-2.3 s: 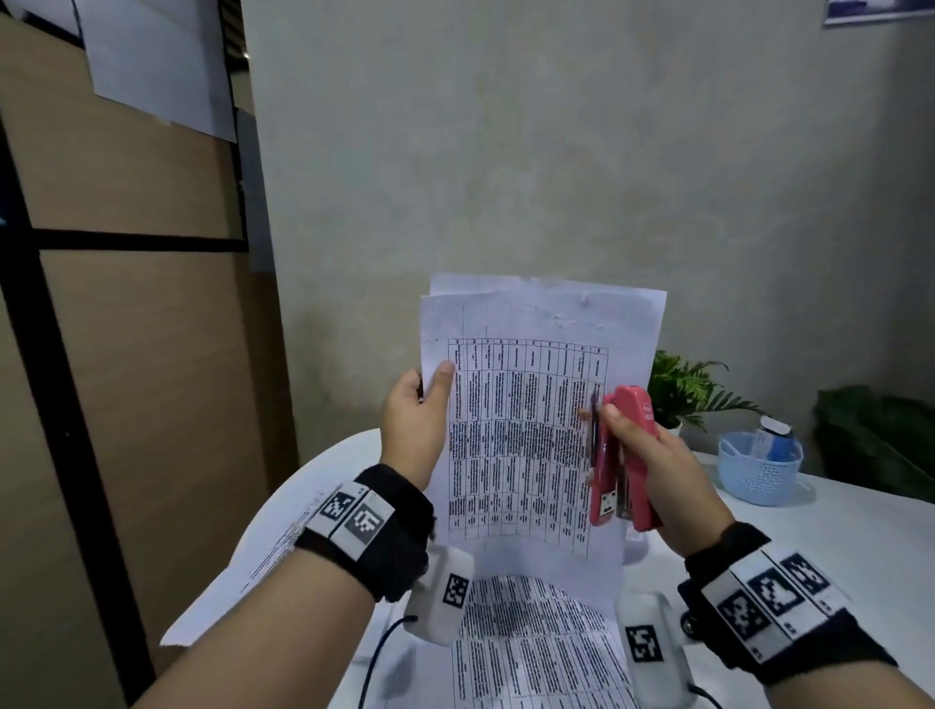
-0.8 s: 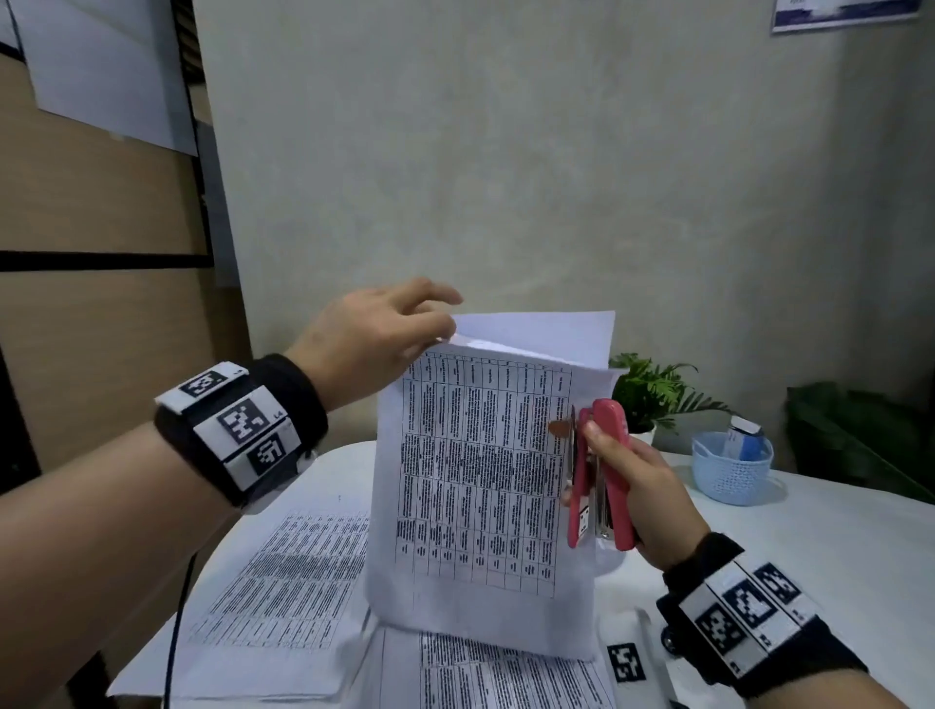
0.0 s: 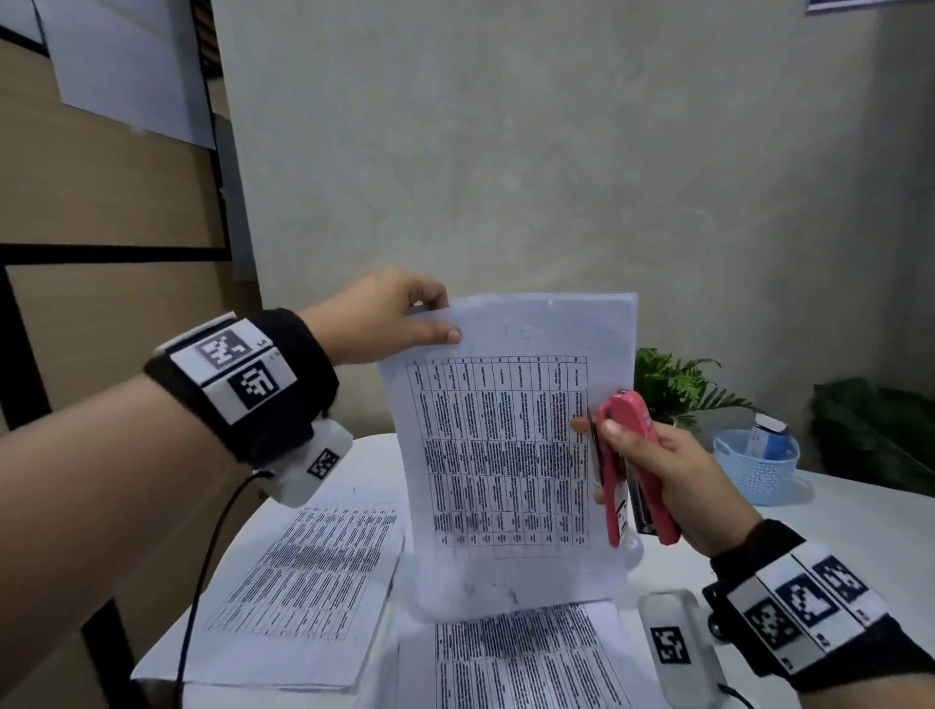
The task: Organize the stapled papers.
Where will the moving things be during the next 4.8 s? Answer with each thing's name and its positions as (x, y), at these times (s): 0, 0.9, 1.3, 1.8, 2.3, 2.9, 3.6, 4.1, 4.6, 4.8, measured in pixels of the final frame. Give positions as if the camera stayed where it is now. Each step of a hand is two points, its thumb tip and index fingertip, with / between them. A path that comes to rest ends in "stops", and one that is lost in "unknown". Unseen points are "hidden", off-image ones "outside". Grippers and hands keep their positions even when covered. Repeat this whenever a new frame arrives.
red stapler: (630, 465) (605, 466) (597, 206) (485, 265) (534, 330) (550, 558) (605, 584) (592, 581) (634, 503) (629, 484)
set of printed sheets: (511, 453) (443, 455) (414, 419) (360, 437) (292, 496) (284, 550) (180, 628) stops
set of printed sheets: (523, 665) (523, 665) (523, 665) (523, 665) (523, 665) (523, 665) (523, 665) (539, 638) (511, 557) (497, 531)
left hand: (460, 332)/(440, 328) (440, 406)/(436, 406) (442, 399)/(442, 395) (442, 415)/(445, 409) (326, 423)/(337, 418) (279, 500)/(261, 478) (431, 529)/(416, 533) (457, 521)/(431, 494) (440, 431)/(421, 392) (420, 393)/(419, 376)
right hand: (618, 426)/(573, 427) (586, 413)/(578, 432) (572, 164)/(583, 170) (458, 218)/(453, 260) (511, 272)/(508, 313) (507, 504)/(526, 555) (553, 536)/(584, 587) (536, 538)/(567, 586) (607, 450)/(594, 485) (618, 436)/(578, 455)

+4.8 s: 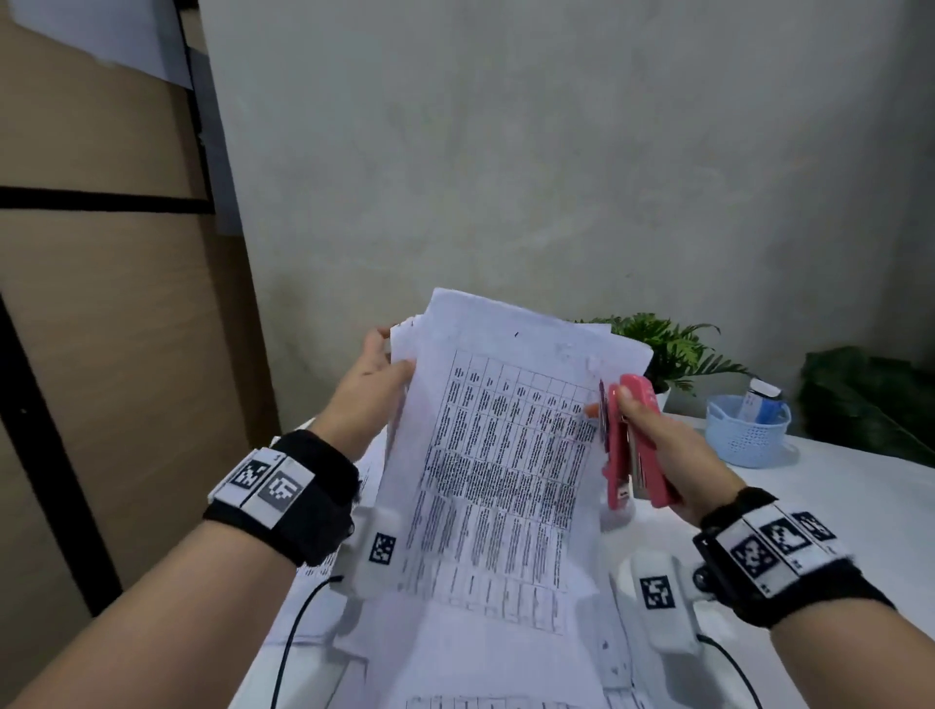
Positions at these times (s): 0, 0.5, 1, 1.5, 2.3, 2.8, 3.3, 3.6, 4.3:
red stapler: (631, 441) (651, 401) (666, 414) (651, 420) (645, 433) (628, 430) (637, 402) (676, 191) (476, 219)
set of printed sheets: (500, 485) (497, 443) (506, 447) (524, 423) (523, 418) (514, 423) (518, 416) (511, 421) (502, 418)
left hand: (418, 349)/(418, 332) (414, 365)/(382, 305) (439, 344)/(431, 343) (430, 370)/(437, 341) (440, 360)/(446, 357) (428, 351)/(411, 341) (426, 343)/(427, 344) (425, 348)/(441, 341) (453, 373)/(454, 370)
right hand: (624, 393)/(579, 414) (653, 356)/(598, 354) (675, 371)/(617, 360) (651, 361)/(598, 366) (643, 385)/(594, 384) (628, 387)/(574, 377) (625, 345)/(610, 356) (670, 129)/(661, 137) (436, 167)/(454, 213)

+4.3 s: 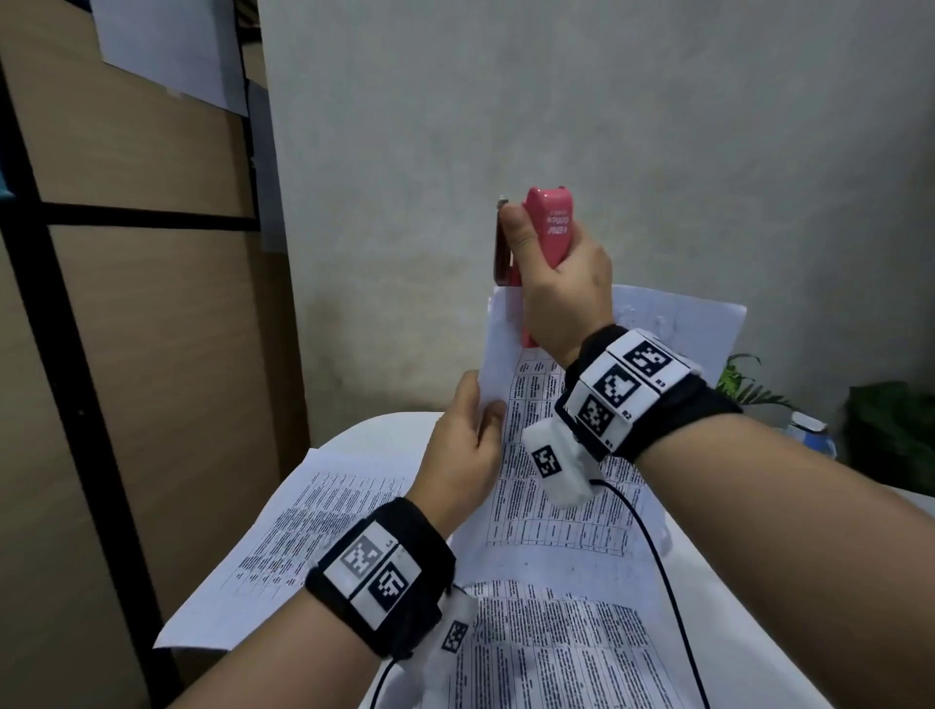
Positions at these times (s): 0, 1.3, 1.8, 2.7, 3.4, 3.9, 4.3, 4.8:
red stapler: (536, 251) (587, 538) (645, 570) (630, 578) (664, 551) (709, 437) (739, 427) (731, 437)
set of printed sheets: (562, 446) (362, 501) stops
printed sheets marked HR: (558, 643) (558, 643) (558, 643) (530, 611) (558, 592) (573, 493) (560, 484) (563, 472)
left hand: (502, 397)/(501, 394) (383, 467)/(381, 456) (465, 488)/(456, 481) (474, 465)/(464, 471) (510, 486)/(512, 459) (486, 405)/(498, 388) (468, 373)/(464, 341) (499, 369)/(489, 356)
right hand: (501, 203)/(515, 245) (547, 485)/(561, 541) (587, 517)/(615, 568) (571, 533)/(603, 582) (608, 502)/(634, 552) (693, 388)/(657, 409) (731, 404)/(686, 384) (706, 398)/(672, 391)

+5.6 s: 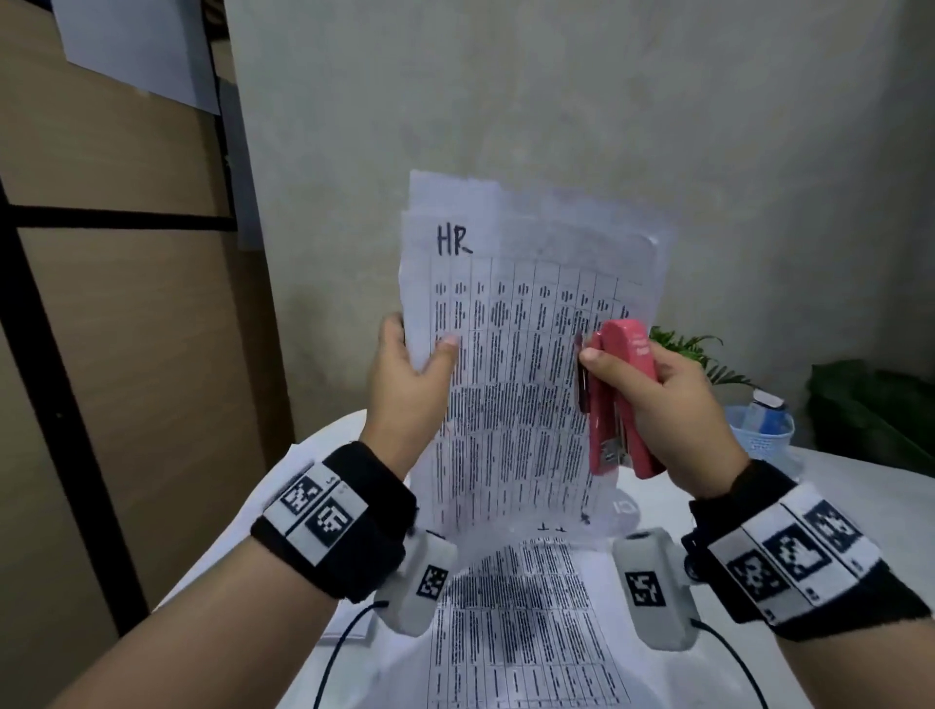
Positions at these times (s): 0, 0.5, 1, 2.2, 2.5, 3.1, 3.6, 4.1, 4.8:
red stapler: (619, 398) (621, 408) (673, 217) (598, 279) (571, 423) (592, 534) (606, 542) (589, 534) (670, 397)
printed sheets marked HR: (519, 398) (513, 421) (497, 402) (393, 432) (319, 517) (329, 577) stops
set of printed sheets: (519, 614) (519, 614) (519, 614) (519, 614) (519, 614) (519, 614) (519, 614) (518, 578) (525, 463)
left hand: (451, 331)/(431, 313) (437, 353)/(431, 349) (442, 355)/(454, 343) (351, 355)/(360, 338) (295, 435)/(297, 440) (406, 477)/(406, 484) (441, 483)/(432, 458) (460, 485)/(456, 471) (442, 378)/(442, 359)
right hand: (582, 349)/(580, 356) (593, 363)/(583, 366) (659, 163)/(661, 167) (579, 214)/(577, 259) (546, 368)/(542, 407) (539, 491)/(563, 525) (551, 501)/(576, 541) (536, 493)/(563, 535) (647, 344)/(641, 365)

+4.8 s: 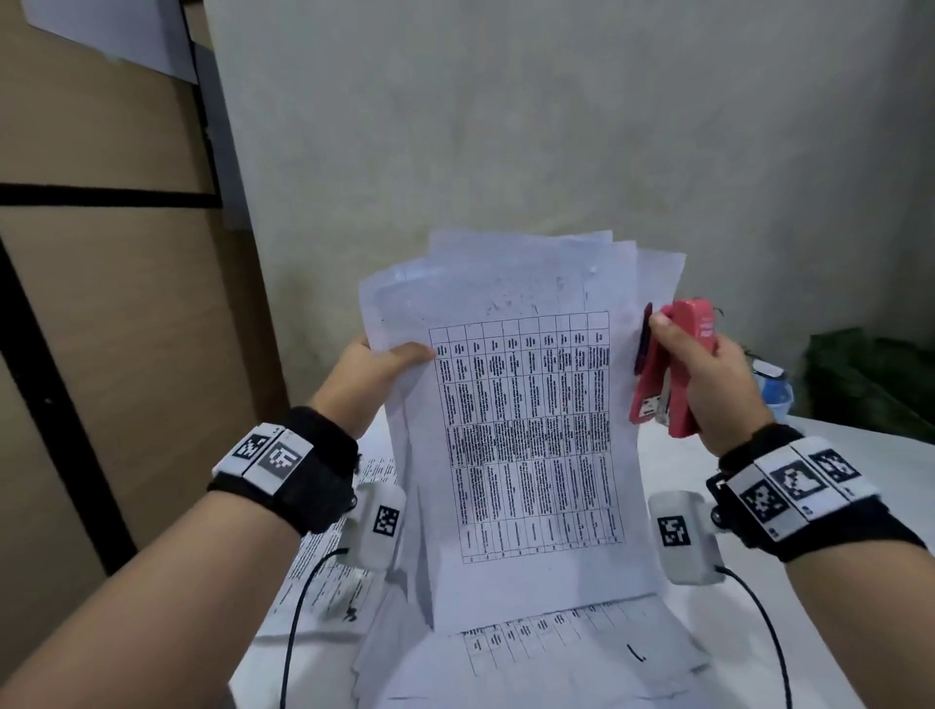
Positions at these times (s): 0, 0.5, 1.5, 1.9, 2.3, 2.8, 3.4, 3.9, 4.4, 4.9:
red stapler: (673, 367) (650, 367) (652, 376) (653, 375) (635, 373) (620, 391) (665, 281) (542, 164) (444, 212) (524, 186)
set of printed sheets: (526, 436) (507, 426) (519, 400) (516, 397) (515, 391) (519, 394) (519, 390) (506, 389) (495, 392) (491, 403)
left hand: (439, 352)/(439, 333) (449, 331)/(444, 300) (428, 318)/(417, 292) (428, 306)/(419, 324) (428, 316)/(431, 327) (433, 347)/(410, 331) (437, 339)/(435, 337) (432, 356)/(447, 336) (438, 359)/(449, 347) (413, 355)/(423, 331)
right hand: (650, 312)/(643, 334) (603, 344)/(592, 350) (615, 366)/(598, 337) (611, 348)/(598, 331) (607, 331)/(582, 334) (591, 339)/(564, 355) (647, 211)/(645, 242) (505, 101)/(532, 128) (409, 149)/(426, 197) (489, 116)/(498, 160)

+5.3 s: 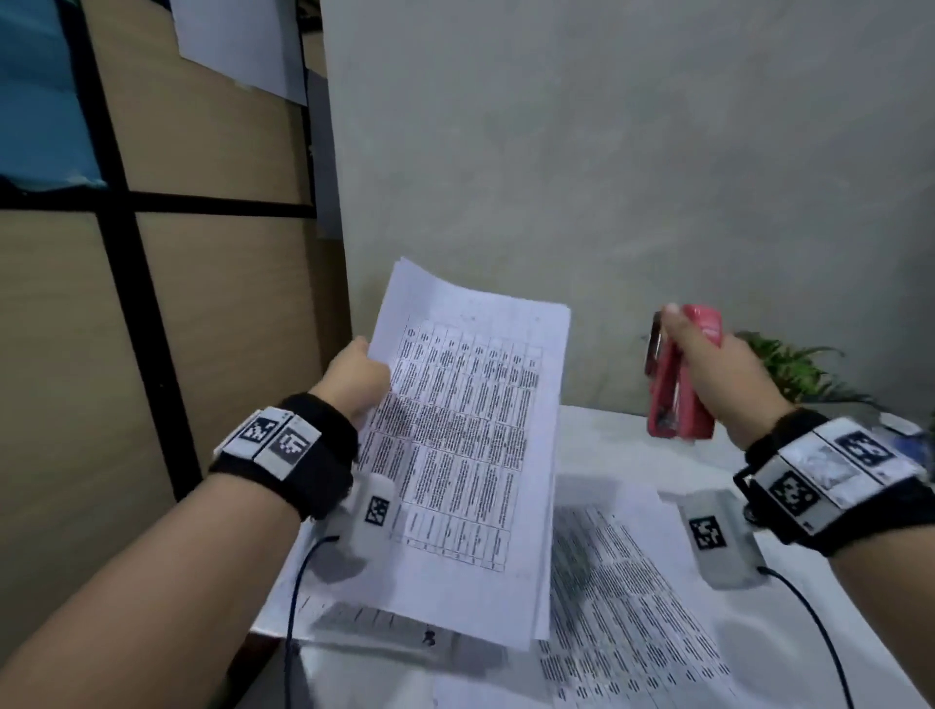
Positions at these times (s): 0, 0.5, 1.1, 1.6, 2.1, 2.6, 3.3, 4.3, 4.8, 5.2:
red stapler: (682, 371) (625, 526) (675, 561) (673, 564) (674, 566) (676, 566) (682, 587) (772, 458) (793, 485) (771, 473)
set of printed sheets: (456, 439) (398, 521) (355, 497) stops
printed sheets marked Admin: (614, 592) (614, 592) (614, 592) (614, 592) (613, 606) (618, 604) (622, 608) (659, 481) (670, 504) (656, 501)
left hand: (378, 375)/(392, 361) (345, 465)/(339, 469) (503, 487)/(503, 493) (535, 489)/(519, 489) (518, 485)/(513, 494) (531, 459)/(541, 463) (504, 478)/(493, 485) (510, 345)/(492, 332) (555, 401)/(553, 403) (539, 406)/(547, 393)
right hand: (662, 306)/(651, 351) (584, 462)/(597, 523) (623, 504)/(645, 557) (618, 503)/(646, 562) (618, 501)/(648, 562) (615, 500)/(647, 562) (611, 544)/(644, 581) (756, 393)/(709, 413) (786, 410)/(726, 426) (762, 402)/(708, 420)

